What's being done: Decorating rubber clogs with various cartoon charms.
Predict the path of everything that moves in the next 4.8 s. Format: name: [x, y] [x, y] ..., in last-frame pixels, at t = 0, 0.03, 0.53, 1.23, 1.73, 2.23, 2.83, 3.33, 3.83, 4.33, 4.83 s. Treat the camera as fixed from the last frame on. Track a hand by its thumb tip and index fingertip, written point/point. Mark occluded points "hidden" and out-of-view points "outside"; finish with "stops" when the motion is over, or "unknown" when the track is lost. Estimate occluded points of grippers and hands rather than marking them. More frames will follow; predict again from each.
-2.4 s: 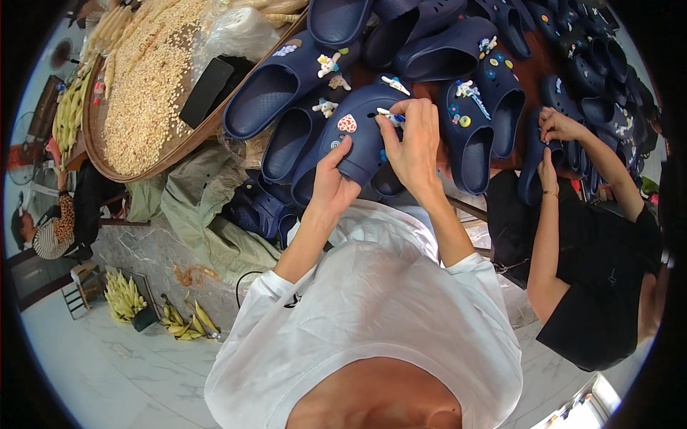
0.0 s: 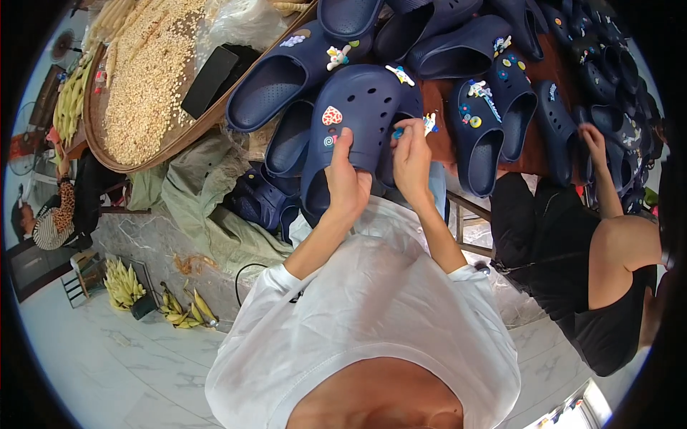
navy rubber clog: [349, 129] [348, 129] [332, 137] [322, 143] [328, 142] [337, 135] [335, 131] [332, 132] [334, 138] [334, 136] [336, 133]
red and white heart charm: [332, 115] [332, 114] [334, 123] [362, 129] [367, 124] [403, 111] [427, 114] [443, 117] stops
swirl lollipop charm: [330, 138] [330, 139] [328, 148] [353, 155] [353, 155] [339, 149] [338, 141] [353, 149] [365, 141] [363, 139] [368, 129]
blue flower charm: [397, 133] [402, 132] [431, 119] hidden hidden hidden hidden hidden hidden hidden hidden
left hand: [345, 132]/[349, 121] [343, 131]/[348, 122] [338, 142]/[338, 129] [327, 145]/[344, 130] [328, 148]/[343, 129] [313, 142]/[338, 129] [321, 140]/[332, 128] [323, 153]/[340, 143] [341, 156]/[342, 142] [339, 154]/[342, 139] [335, 152]/[340, 137]
right hand: [403, 129]/[402, 127] [409, 128]/[406, 126] [436, 119]/[444, 116] [347, 142]/[375, 133] [362, 130]/[372, 129] [413, 112]/[407, 113] [439, 121]/[445, 117] [342, 160]/[363, 145] [357, 145]/[369, 137] [353, 145]/[371, 133] [371, 128]/[374, 132]

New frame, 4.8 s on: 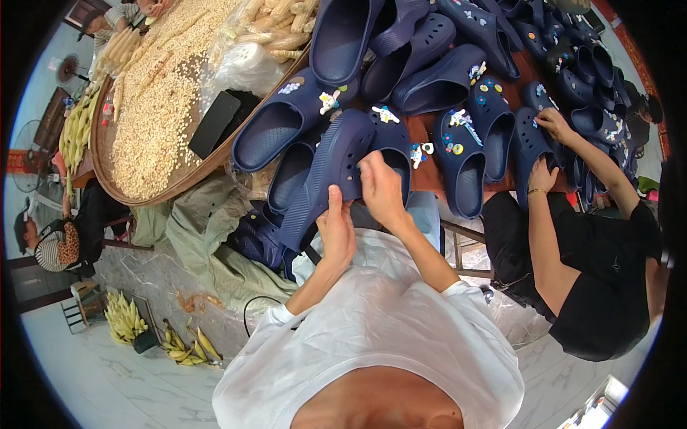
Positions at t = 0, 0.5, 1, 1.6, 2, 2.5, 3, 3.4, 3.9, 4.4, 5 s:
navy rubber clog: [331, 169] [339, 162] [379, 139] [428, 119] [451, 61] [444, 47] [438, 69] stops
navy rubber clog: [391, 145] [391, 145] [391, 145] [391, 145] [391, 145] [391, 145] [377, 165] [376, 159] [373, 162] [368, 171] [370, 173]
white cartoon character charm: [416, 154] [416, 154] [416, 154] [416, 154] [416, 154] [416, 154] [416, 154] [416, 154] [406, 158] [407, 169] [390, 179]
swirl lollipop charm: [360, 165] hidden hidden hidden hidden hidden hidden [426, 125] stops
left hand: [331, 187]/[335, 174] [319, 182]/[329, 169] [337, 174]/[348, 160] [393, 205]/[409, 192] [371, 194]/[358, 169] [371, 174]/[361, 151] [363, 187]/[358, 160] [377, 174]/[379, 159] [361, 156]/[372, 151] [366, 182]/[374, 175] [387, 190]/[386, 179]
right hand: [362, 164]/[365, 167] [428, 143]/[431, 138] [384, 201]/[399, 174] [431, 161]/[442, 146] [459, 85]/[462, 87] [453, 62]/[465, 60] [457, 85]/[470, 80] [416, 164]/[418, 152] [410, 168]/[415, 152] [409, 176]/[411, 162] [394, 182]/[396, 175]

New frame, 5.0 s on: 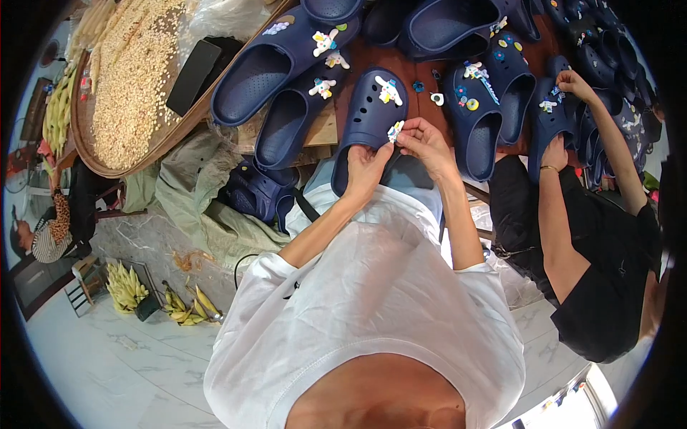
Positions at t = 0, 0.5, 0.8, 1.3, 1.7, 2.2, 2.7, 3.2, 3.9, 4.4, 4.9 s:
navy rubber clog: [371, 124] [369, 123] [370, 124] [372, 124] [370, 123] [349, 136] [347, 144] [348, 144] [342, 148] [336, 153] [338, 158]
white cartoon character charm: [395, 132] [391, 125] [393, 129] [393, 126] [391, 130] [382, 150] [375, 160] [372, 159] [374, 161] [372, 165] [372, 170]
swirl lollipop charm: [436, 75] [436, 75] [436, 75] [436, 75] [436, 75] [436, 75] [436, 75] [416, 85] [382, 104] [371, 113] [371, 118]
blue flower charm: [418, 87] [418, 87] [418, 87] [418, 87] [414, 86] [377, 112] [391, 104] [410, 95] stops
left hand: [391, 144]/[390, 131] [387, 137]/[385, 125] [374, 129]/[383, 124] [367, 122]/[376, 118] [355, 113]/[370, 98] [361, 129]/[374, 116] [353, 138]/[359, 128] [345, 134]/[356, 125] [355, 138]/[361, 130] stops
right hand: [399, 134]/[401, 126] [394, 132]/[396, 126] [403, 133]/[404, 126] [420, 93]/[422, 81] [421, 89]/[417, 80] [387, 112]/[382, 104] [395, 111]/[397, 103] [428, 82]/[433, 74] [390, 104]/[382, 100] [378, 114]/[375, 108] [378, 118]/[375, 108]

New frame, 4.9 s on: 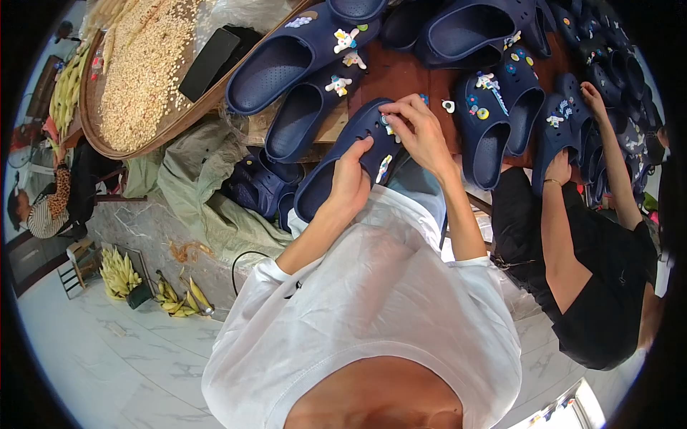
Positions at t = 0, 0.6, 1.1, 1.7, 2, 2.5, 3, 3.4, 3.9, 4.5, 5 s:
navy rubber clog: [349, 156] [345, 157] [343, 154] [352, 156] [360, 149] [362, 138] [363, 136] [362, 138] [353, 141] [348, 146] [346, 150]
white cartoon character charm: [383, 168] [379, 171] [373, 175] [377, 171] [374, 164] [377, 156] [379, 149] [379, 155] [380, 158] [381, 161] [381, 164]
red and white heart charm: [448, 105] [448, 105] [448, 105] [448, 105] [445, 105] [440, 104] [404, 115] stops
swirl lollipop charm: [384, 118] [389, 118] [391, 121] [379, 115] [374, 112] [371, 104] [364, 99] [369, 104] [378, 107] [389, 110] [392, 112]
blue flower charm: [424, 99] [424, 99] [424, 99] [424, 99] [424, 99] [424, 99] [424, 99] [422, 99] [403, 116] [381, 130] [385, 127]
left hand: [368, 138]/[374, 130] [370, 146]/[376, 139] [368, 157]/[374, 142] [366, 150]/[371, 137] [357, 142]/[366, 130] [345, 127]/[363, 122] [341, 128]/[359, 119] [342, 131]/[359, 123] [348, 133]/[363, 126] [358, 139]/[370, 131] [360, 144]/[372, 135]
right hand: [391, 119]/[388, 109] [393, 120]/[392, 106] [393, 123]/[388, 102] [385, 121]/[386, 102] [437, 118]/[436, 99] [436, 122]/[437, 111] [410, 113]/[407, 107] [426, 101]/[427, 92] [410, 118]/[409, 110] [387, 130]/[384, 122] [390, 127]/[391, 119]

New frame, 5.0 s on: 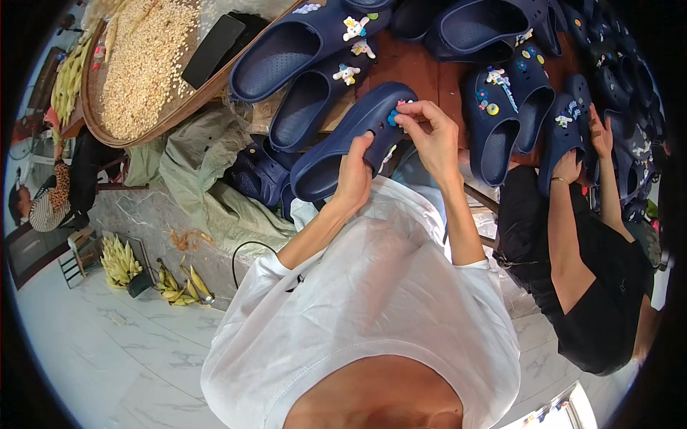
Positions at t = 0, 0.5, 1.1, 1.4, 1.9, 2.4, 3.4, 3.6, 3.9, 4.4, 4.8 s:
navy rubber clog: [491, 19] [491, 19] [491, 19] [491, 19] [491, 19] [491, 19] [491, 19] [491, 19] [491, 19] [493, 73] [496, 21]
white cartoon character charm: [389, 156] [385, 157] [388, 157] [385, 154] [381, 155] [380, 152] [372, 162] [373, 155] stops
swirl lollipop charm: [401, 103] [398, 107] [398, 105] [390, 99] [389, 103] [391, 100] [384, 107] [374, 107] [363, 105] stops
blue flower charm: [394, 118] [389, 121] [389, 117] [384, 111] [382, 112] [381, 125] hidden hidden hidden hidden hidden
left hand: [367, 134]/[380, 126] [380, 141]/[378, 125] [381, 142]/[380, 126] [371, 133]/[378, 123] [369, 133]/[375, 122] [366, 131]/[373, 121] [365, 125]/[361, 117] [359, 122]/[355, 118] [348, 121]/[350, 120] stops
right hand: [399, 118]/[400, 110] [398, 121]/[404, 118] [396, 118]/[403, 117] [397, 114]/[400, 106] [390, 121]/[391, 103] [388, 127]/[387, 118] [376, 128]/[370, 114] [404, 130]/[409, 115] [435, 116]/[465, 106] [455, 101]/[477, 101] [489, 50]/[506, 45]

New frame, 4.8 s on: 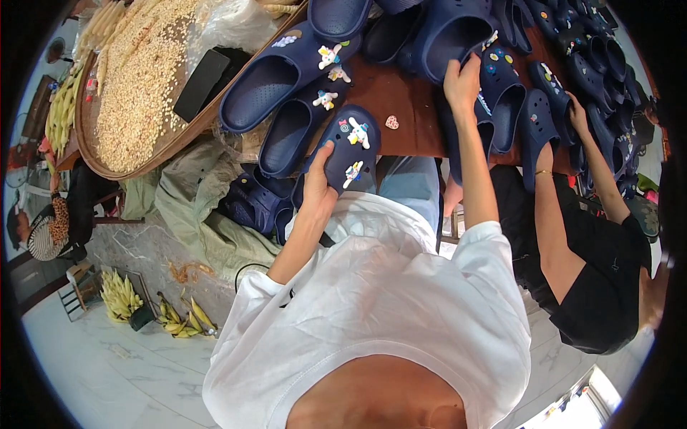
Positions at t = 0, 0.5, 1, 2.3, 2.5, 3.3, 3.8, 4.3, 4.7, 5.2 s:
navy rubber clog: [346, 153] [344, 154] [342, 157] [337, 159] [337, 160] [338, 161] [343, 163] [345, 159] [356, 146] [368, 131]
white cartoon character charm: [352, 174] [357, 173] [358, 174] hidden hidden [356, 189] [361, 184] [366, 180] [366, 169] [384, 142]
red and white heart charm: [392, 122] [392, 122] [392, 122] [346, 154] [347, 158] [339, 162] [351, 165] [347, 158] [335, 148] [352, 122]
swirl lollipop charm: [345, 125] [350, 124] [347, 125] [374, 131] [374, 133] [377, 138] [379, 142] [374, 134] [356, 118] [371, 95]
blue flower charm: hidden [334, 143] [333, 145] [355, 147] [354, 150] [349, 155] [358, 158] [353, 150] [340, 139] [358, 112]
left hand: [329, 144]/[336, 142] [323, 145]/[338, 141] [319, 154]/[336, 146] [341, 157]/[352, 154] [344, 158]/[351, 154] [339, 157]/[347, 155] [344, 154]/[353, 158] [338, 147]/[349, 149] [333, 141]/[344, 137] [349, 119]/[357, 112]
right hand: [454, 59]/[471, 52] [450, 51]/[460, 50] [405, 114]/[410, 105] [359, 167]/[353, 156] [359, 164]/[355, 148] [357, 163]/[350, 150] [364, 168]/[361, 149] [379, 161]/[374, 148] [396, 164]/[393, 156] [393, 163]/[401, 139]

